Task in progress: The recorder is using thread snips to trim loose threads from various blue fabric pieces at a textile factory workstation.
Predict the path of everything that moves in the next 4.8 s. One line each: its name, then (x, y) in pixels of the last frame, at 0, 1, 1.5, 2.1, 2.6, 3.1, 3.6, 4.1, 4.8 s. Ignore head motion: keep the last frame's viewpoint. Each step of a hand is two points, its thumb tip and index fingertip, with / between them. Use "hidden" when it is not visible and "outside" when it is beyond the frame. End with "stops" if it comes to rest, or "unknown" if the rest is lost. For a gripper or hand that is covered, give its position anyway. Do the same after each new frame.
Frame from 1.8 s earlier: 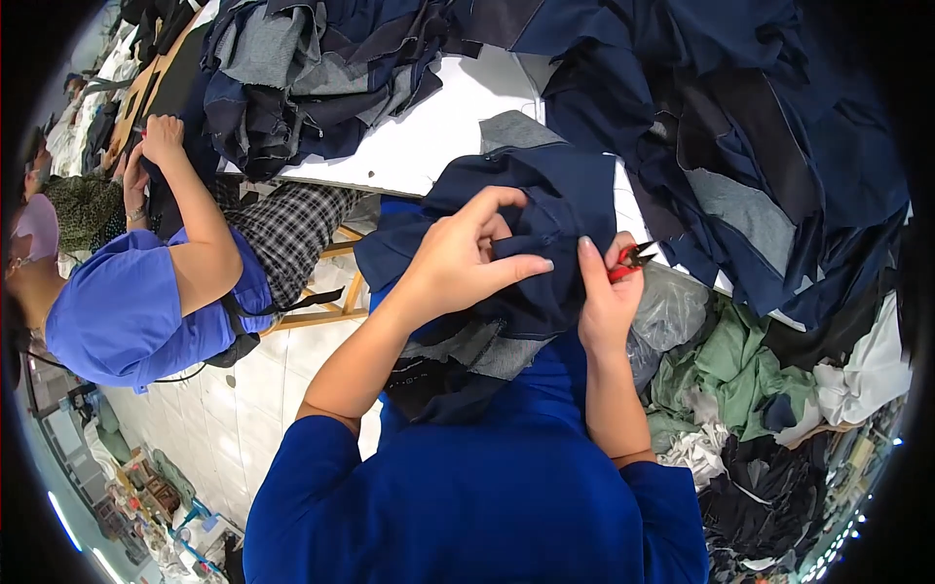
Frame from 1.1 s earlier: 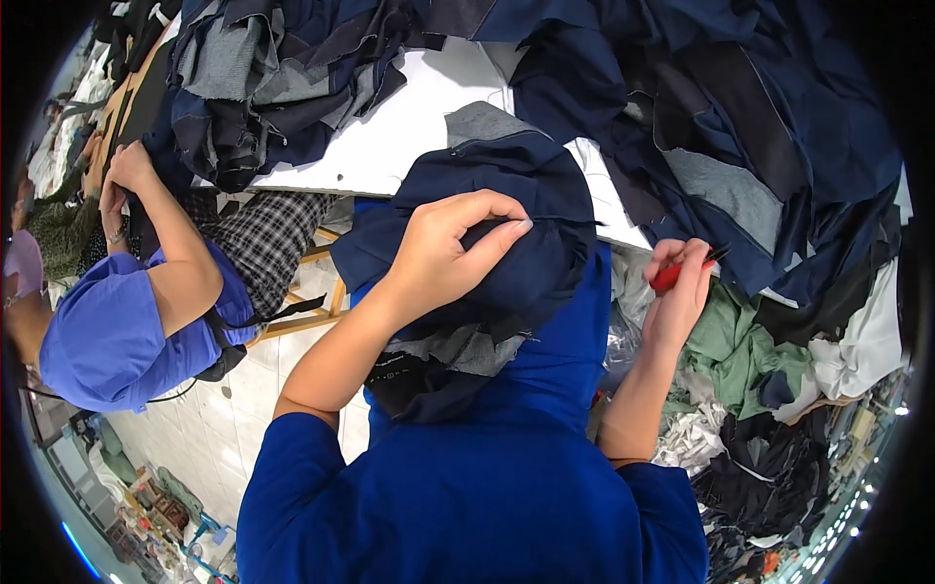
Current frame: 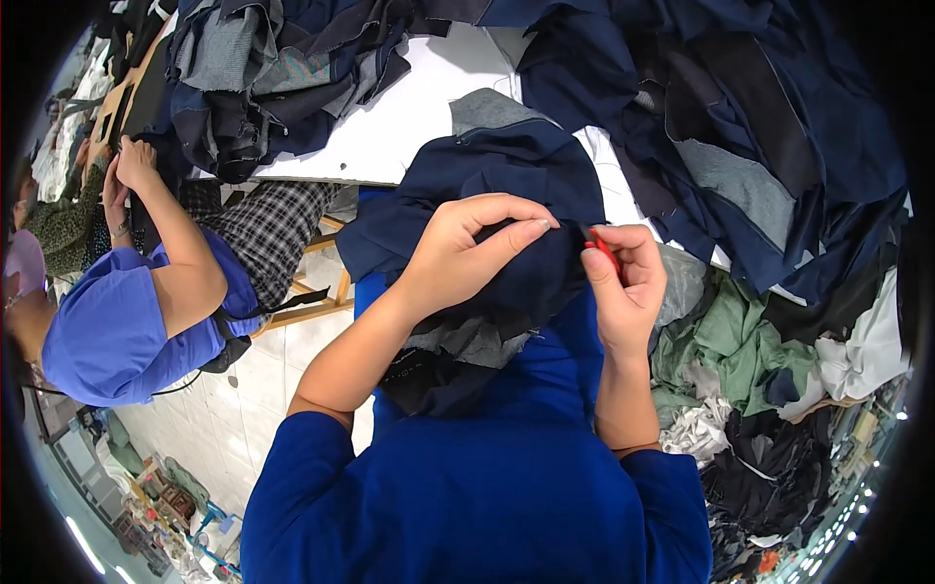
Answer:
red thread snips: (600, 248) (590, 268) (574, 264) (571, 263) (569, 261) (567, 262) (568, 261) stops
left hand: (536, 232)/(546, 226) (506, 214)/(525, 215) (507, 218)/(533, 221) stops
right hand: (583, 253)/(599, 230) (570, 275)/(594, 237) (563, 274)/(561, 214) unknown

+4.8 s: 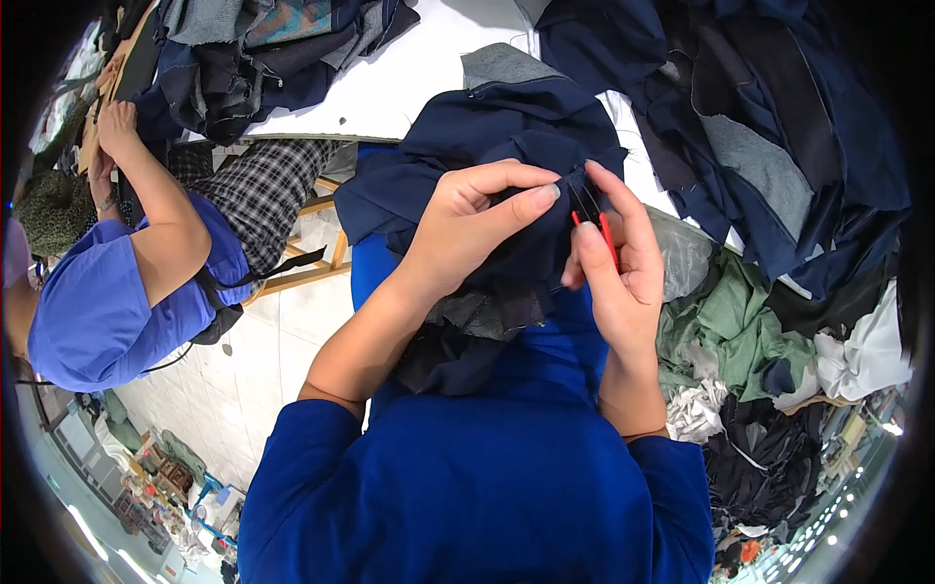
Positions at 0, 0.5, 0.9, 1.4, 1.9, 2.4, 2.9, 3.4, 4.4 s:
red thread snips: (592, 222) (581, 222) (589, 236) (632, 214) (615, 242) (605, 257) (608, 262) (599, 255) (590, 256)
left hand: (544, 197)/(560, 185) (547, 208)/(557, 194) (547, 218)/(558, 204) (554, 232)/(566, 211) (546, 216)/(559, 198) (531, 207)/(557, 206) (534, 210)/(557, 206) (535, 212)/(557, 209) (529, 224)/(547, 220)
right hand: (581, 231)/(596, 168) (570, 241)/(582, 180) (598, 248)/(575, 219) (597, 220)/(590, 206) (590, 254)/(613, 193) (574, 261)/(594, 201) (579, 265)/(596, 208) (576, 263)/(591, 209) (569, 270)/(580, 212)

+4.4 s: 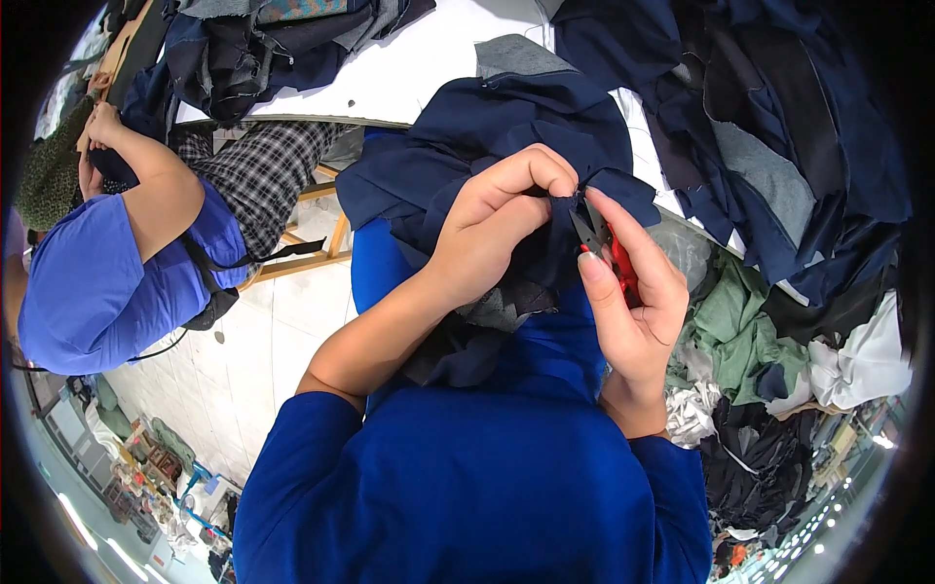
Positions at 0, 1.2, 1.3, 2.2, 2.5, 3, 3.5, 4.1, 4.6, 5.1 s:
red thread snips: (606, 247) (599, 247) (599, 245) (634, 212) (599, 247) (601, 248) (635, 197) (604, 250) stops
left hand: (546, 212)/(565, 208) (547, 213)/(559, 205) (551, 214)/(559, 206) (560, 221)/(564, 211) (562, 205)/(552, 205) (560, 202)/(551, 202) (563, 223)/(563, 221) (541, 211)/(552, 215) (549, 212)/(564, 219) (550, 199)/(547, 210)
right hand: (585, 259)/(599, 202) (578, 260)/(590, 202) (576, 258)/(592, 200) (623, 210)/(642, 164) (579, 250)/(592, 192) (581, 248)/(594, 194) (630, 207)/(645, 164) (578, 250)/(595, 213) stops

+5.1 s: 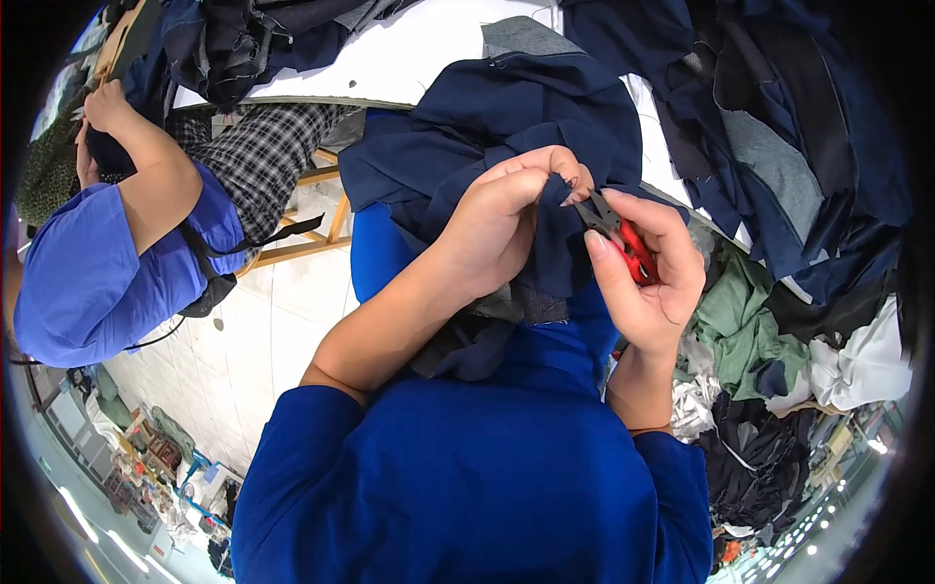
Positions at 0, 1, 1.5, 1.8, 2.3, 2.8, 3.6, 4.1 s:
red thread snips: (619, 237) (620, 233) (622, 234) (622, 235) (621, 236) (617, 219) (625, 225) (673, 237)
left hand: (561, 181)/(559, 192) (566, 191)/(577, 195) (563, 190)/(574, 198) (563, 194)/(575, 198) (561, 193)/(573, 198) (563, 187)/(580, 191) (565, 194)/(579, 195) (589, 217)/(604, 193)
right hand: (595, 239)/(614, 199) (596, 232)/(613, 194) (595, 235)/(615, 194) (597, 237)/(614, 197) (596, 239)/(612, 199) (587, 225)/(607, 184) (599, 231)/(624, 190) (619, 212)/(629, 195)

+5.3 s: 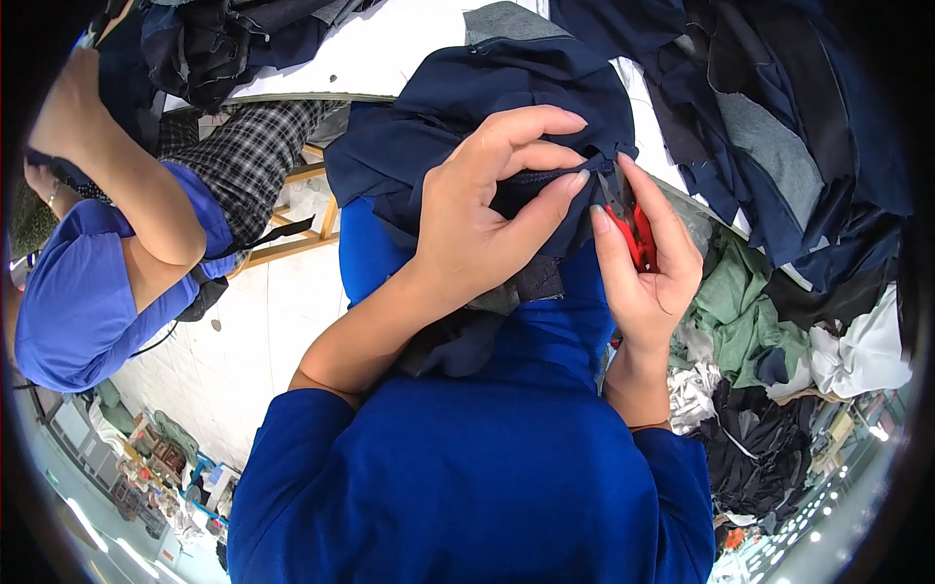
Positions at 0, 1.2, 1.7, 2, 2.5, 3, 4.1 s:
red thread snips: (628, 229) (732, 230) (721, 225) (714, 198) (682, 204) (635, 220) (666, 205)
left hand: (564, 183)/(563, 121) (573, 196)/(567, 108) (575, 188)/(569, 92) (590, 198)/(602, 105) (587, 193)/(599, 96) (583, 181)/(563, 80) (587, 188)/(556, 79)
right hand: (601, 215)/(626, 162) (690, 193)/(695, 175) (685, 189)/(687, 167) (694, 167)/(685, 158) (646, 173)/(648, 167) (610, 227)/(629, 195) (644, 211)/(670, 186)

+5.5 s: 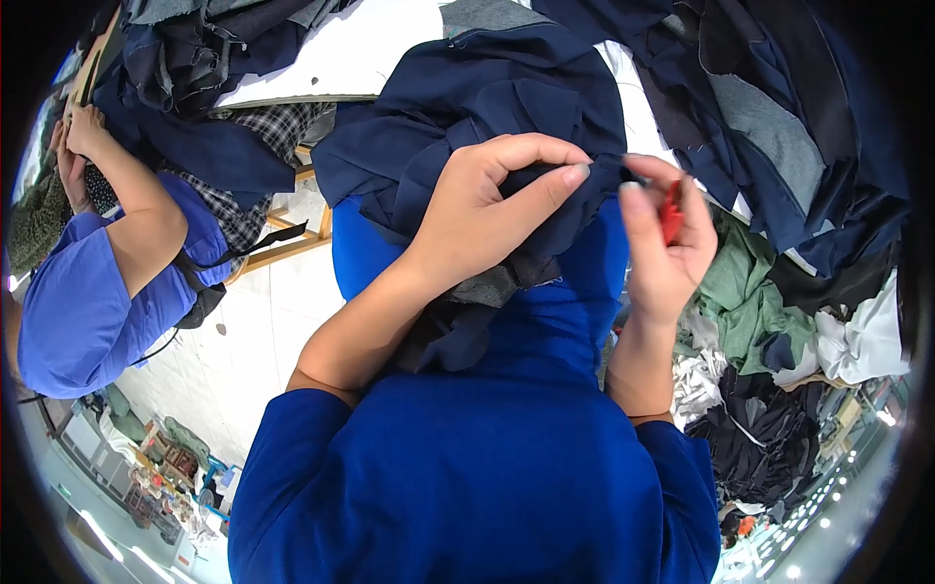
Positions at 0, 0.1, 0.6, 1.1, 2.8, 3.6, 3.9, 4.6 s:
red thread snips: (669, 212) (649, 208) (723, 226) (534, 218) hidden (706, 183) (616, 179) (641, 185)
navy garment with gray lining: (475, 161) (475, 161) (467, 162) (459, 160) (482, 209) (490, 199) (484, 193) (448, 195)
left hand: (578, 177)/(582, 167) (577, 182)/(582, 169) (246, 55)/(255, 38) (283, 59)/(217, 42) (182, 408)/(204, 415) (512, 358)/(523, 326) (486, 284)/(504, 252) (398, 178)/(383, 170)
right hand: (622, 194)/(631, 166) (600, 182)/(611, 157) (759, 194)/(725, 205) (503, 243)/(533, 214) (830, 390)/(836, 365) (693, 172)/(664, 185) (592, 161)/(571, 160) (655, 134)/(615, 125)

